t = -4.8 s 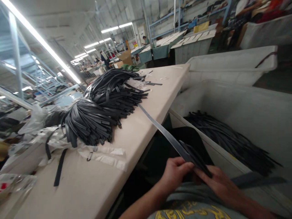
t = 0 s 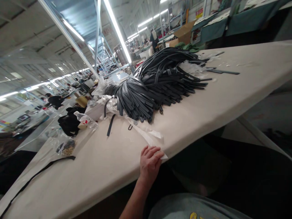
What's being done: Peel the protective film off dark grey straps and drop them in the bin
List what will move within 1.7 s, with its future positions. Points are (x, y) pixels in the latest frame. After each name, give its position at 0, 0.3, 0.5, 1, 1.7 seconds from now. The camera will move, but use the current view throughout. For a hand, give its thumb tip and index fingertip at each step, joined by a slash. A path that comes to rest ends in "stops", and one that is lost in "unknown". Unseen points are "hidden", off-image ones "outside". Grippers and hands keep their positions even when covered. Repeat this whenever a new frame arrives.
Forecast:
bunch of dark grey straps: hidden (208, 162) (176, 154) (169, 150) (199, 176)
translucent plastic film sleeve: (150, 140) (155, 146) (155, 150) (155, 149) (159, 147)
left hand: (160, 156)/(164, 154) (163, 165)/(168, 166) (166, 171)/(170, 173) (163, 172)/(169, 171) (170, 153)/(173, 155)

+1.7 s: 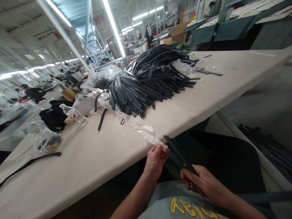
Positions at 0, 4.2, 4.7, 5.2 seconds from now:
bunch of dark grey straps: (185, 163) hidden (274, 141) outside
dark grey strap with film: hidden (183, 173) (214, 179) (221, 178)
translucent plastic film sleeve: (151, 139) (168, 130) (214, 167) (221, 172)
left hand: (161, 143)/(163, 146) (177, 146)/(173, 138) (201, 184)/(199, 191) unknown

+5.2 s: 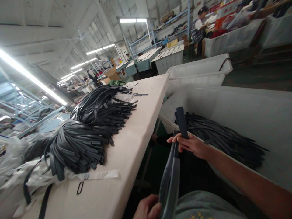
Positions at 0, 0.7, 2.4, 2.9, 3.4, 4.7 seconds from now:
bunch of dark grey straps: (183, 128) (176, 146) (209, 138) (251, 133) (228, 162) (141, 171)
dark grey strap with film: (170, 186) (168, 187) (194, 123) hidden hidden hidden
translucent plastic film sleeve: (168, 179) (168, 187) hidden hidden hidden hidden
translucent plastic film sleeve: (98, 175) (98, 175) (98, 175) (98, 175) (98, 175) (109, 189)
right hand: (177, 139)/(173, 142) (169, 151)/(166, 153) (192, 116)/(194, 118) (246, 126)/(249, 134) (206, 142)/(205, 156) (137, 177)/(143, 185)

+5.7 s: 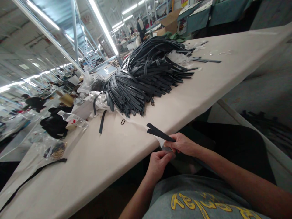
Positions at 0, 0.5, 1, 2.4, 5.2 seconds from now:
bunch of dark grey straps: (167, 137) (201, 156) (192, 153) hidden hidden
dark grey strap with film: hidden hidden hidden (184, 152) (181, 143)
translucent plastic film sleeve: (160, 141) (156, 127) (155, 127) (136, 127) (146, 129)
left hand: (173, 154)/(175, 157) (169, 136)/(171, 138) (174, 137)/(174, 139) (185, 149)/(187, 150) (155, 131)/(155, 129)
right hand: (163, 143)/(167, 147) (201, 161)/(207, 177) (194, 157)/(200, 170) unknown

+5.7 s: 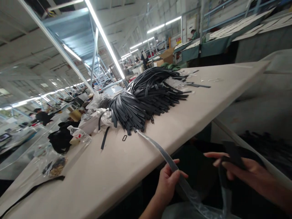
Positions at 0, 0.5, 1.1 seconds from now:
bunch of dark grey straps: (235, 157) (196, 167) (210, 143)
dark grey strap with film: (185, 186) (177, 160) (188, 188)
translucent plastic film sleeve: (162, 152) (164, 145) (183, 175)
left hand: (180, 169)/(179, 161) (161, 150)/(170, 149) (187, 150)/(192, 152)
right hand: (211, 157)/(201, 158) (184, 167)/(184, 174) (201, 147)/(193, 147)

